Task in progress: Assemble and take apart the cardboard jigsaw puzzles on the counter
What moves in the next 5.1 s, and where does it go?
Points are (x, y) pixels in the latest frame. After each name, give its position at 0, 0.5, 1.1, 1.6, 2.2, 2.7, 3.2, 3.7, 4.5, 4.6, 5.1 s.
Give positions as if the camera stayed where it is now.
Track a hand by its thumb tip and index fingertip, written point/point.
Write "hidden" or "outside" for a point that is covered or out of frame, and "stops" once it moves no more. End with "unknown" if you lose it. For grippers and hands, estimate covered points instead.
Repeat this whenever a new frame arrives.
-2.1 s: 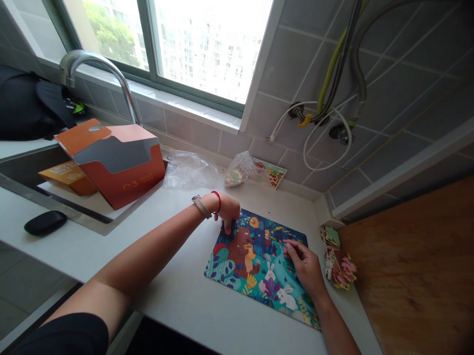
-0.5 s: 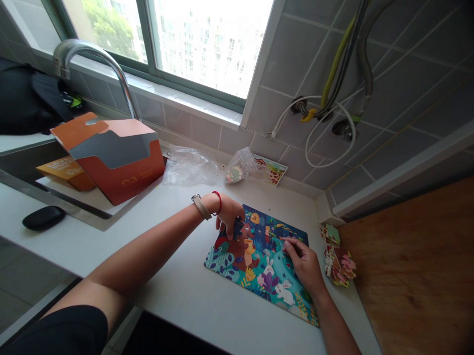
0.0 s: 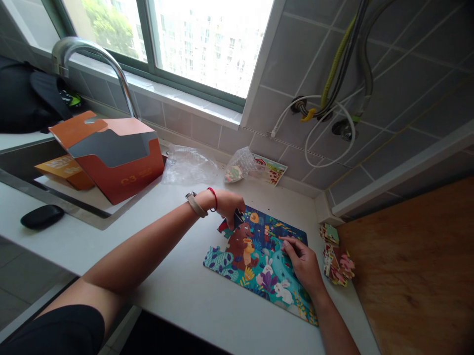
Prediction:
stack of dark blue jigsaw pieces: (235, 219) (267, 217) (276, 230) (272, 237) (271, 238) (271, 239) (270, 238) (270, 239) (272, 237) (273, 236) (265, 243)
left hand: (231, 234)/(235, 221) (271, 229)/(273, 215) (257, 235)/(269, 207) (236, 229)/(251, 205) (248, 214)/(246, 211) (246, 225)/(249, 218) (238, 241)/(245, 228) (237, 221)/(243, 217) (250, 222)/(261, 219) (250, 220)/(260, 216) (262, 219)/(268, 212)
right hand: (284, 241)/(280, 239) (271, 233)/(268, 229) (276, 233)/(274, 230) (275, 235)/(271, 232) (271, 237)/(268, 232) (271, 237)/(269, 231) (271, 237)/(268, 232) (271, 238)/(268, 233) (274, 235)/(272, 232) (276, 235)/(275, 233) (269, 247)/(269, 244)

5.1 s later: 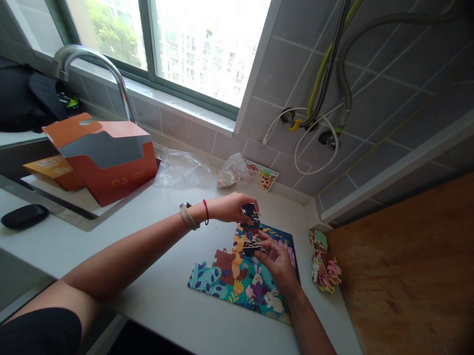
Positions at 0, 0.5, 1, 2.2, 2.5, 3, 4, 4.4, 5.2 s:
stack of dark blue jigsaw pieces: (253, 248) (267, 237) (264, 235) (271, 236) (272, 236) (271, 235) (272, 235) (273, 235) (268, 235)
left hand: (251, 222)/(256, 216) (257, 224)/(260, 218) (263, 231)/(260, 239) (255, 220)/(265, 223) (265, 226)/(276, 225) (237, 246)/(251, 214) (250, 228)/(247, 225) (247, 223)/(246, 216) (262, 218)/(259, 220)
right hand: (257, 251)/(257, 249) (270, 237)/(272, 233) (266, 238)/(269, 232) (276, 238)/(275, 233) (278, 237)/(274, 233) (276, 236)/(275, 233) (279, 235)/(279, 233) (278, 236)/(278, 234) (271, 237)/(270, 233)

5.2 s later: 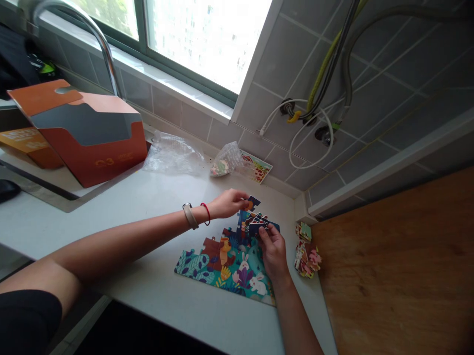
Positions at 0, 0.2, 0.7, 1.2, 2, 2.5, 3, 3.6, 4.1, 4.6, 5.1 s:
forest animal jigsaw puzzle: (236, 256) (236, 256) (236, 256) (236, 256) (236, 256) (236, 256) (236, 256) (236, 256) (238, 266) (235, 253) (255, 259)
stack of dark blue jigsaw pieces: (258, 225) (261, 222) (268, 224) (271, 224) (268, 225) stops
left hand: (254, 208)/(250, 210) (257, 219)/(261, 222) (244, 238)/(253, 208) (241, 229)/(255, 213) (249, 232)/(242, 229) (242, 245)/(243, 225) (246, 238)/(248, 221) (248, 262)/(241, 245) (251, 256)/(252, 238) (247, 236)/(244, 226) (251, 222)/(248, 212)
right hand: (261, 226)/(260, 223) (265, 225)/(265, 221) (271, 222)/(273, 221) (275, 223)/(277, 221) (273, 222)/(274, 221) (273, 223)/(274, 222) (272, 223)/(274, 221) (274, 223)/(275, 222) (274, 223)/(275, 222) (272, 224)/(271, 221) (272, 223)/(271, 221)

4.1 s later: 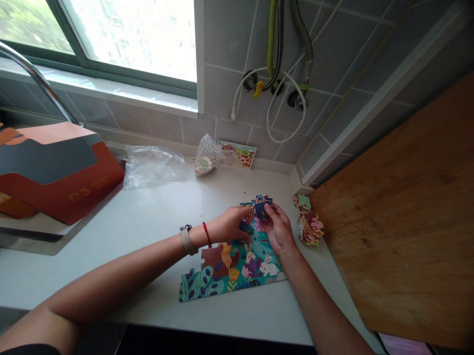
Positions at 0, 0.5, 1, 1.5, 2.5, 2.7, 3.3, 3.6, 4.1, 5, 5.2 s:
forest animal jigsaw puzzle: (238, 256) (234, 245) (248, 244) stops
stack of dark blue jigsaw pieces: (262, 208) (260, 209) (260, 210) (258, 211) (262, 211) (261, 211) (245, 216) (243, 220) (250, 216) (249, 214) (244, 218)
left hand: (251, 243)/(249, 225) (243, 225)/(239, 215) (241, 210)/(238, 202) (245, 197)/(237, 192) (232, 275)/(244, 225) (234, 267)/(240, 229) (235, 237)/(238, 208) (232, 235)/(235, 209) (230, 238)/(231, 200) (234, 226)/(231, 220) (233, 224)/(228, 221)
right hand: (266, 205)/(268, 203) (264, 206)/(264, 203) (264, 205)/(264, 203) (264, 209)/(262, 204) (265, 205)/(265, 199) (263, 206)/(263, 200) (246, 218)/(248, 206) (242, 221)/(243, 210) (250, 215)/(252, 204) (253, 216)/(257, 206) (247, 222)/(254, 208)

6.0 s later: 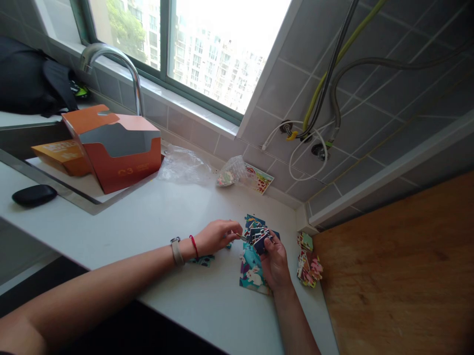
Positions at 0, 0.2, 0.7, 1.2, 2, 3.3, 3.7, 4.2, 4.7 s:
stack of dark blue jigsaw pieces: (258, 237) (260, 238) (253, 235) (253, 237) (253, 240) (253, 236) (250, 238) (258, 235) (245, 241)
left hand: (241, 237)/(240, 239) (239, 238)/(239, 239) (241, 234)/(239, 235) (241, 240)/(243, 236) (226, 251)/(237, 219) (237, 242)/(245, 219) (239, 255)/(251, 222) (234, 236)/(243, 225) (238, 234)/(242, 230)
right hand: (266, 236)/(266, 229) (267, 237)/(267, 230) (263, 238)/(261, 229) (258, 237)/(258, 227) (247, 240)/(255, 225) (255, 239)/(259, 224) (252, 241)/(259, 225) (262, 237)/(265, 223) (245, 244)/(250, 226)

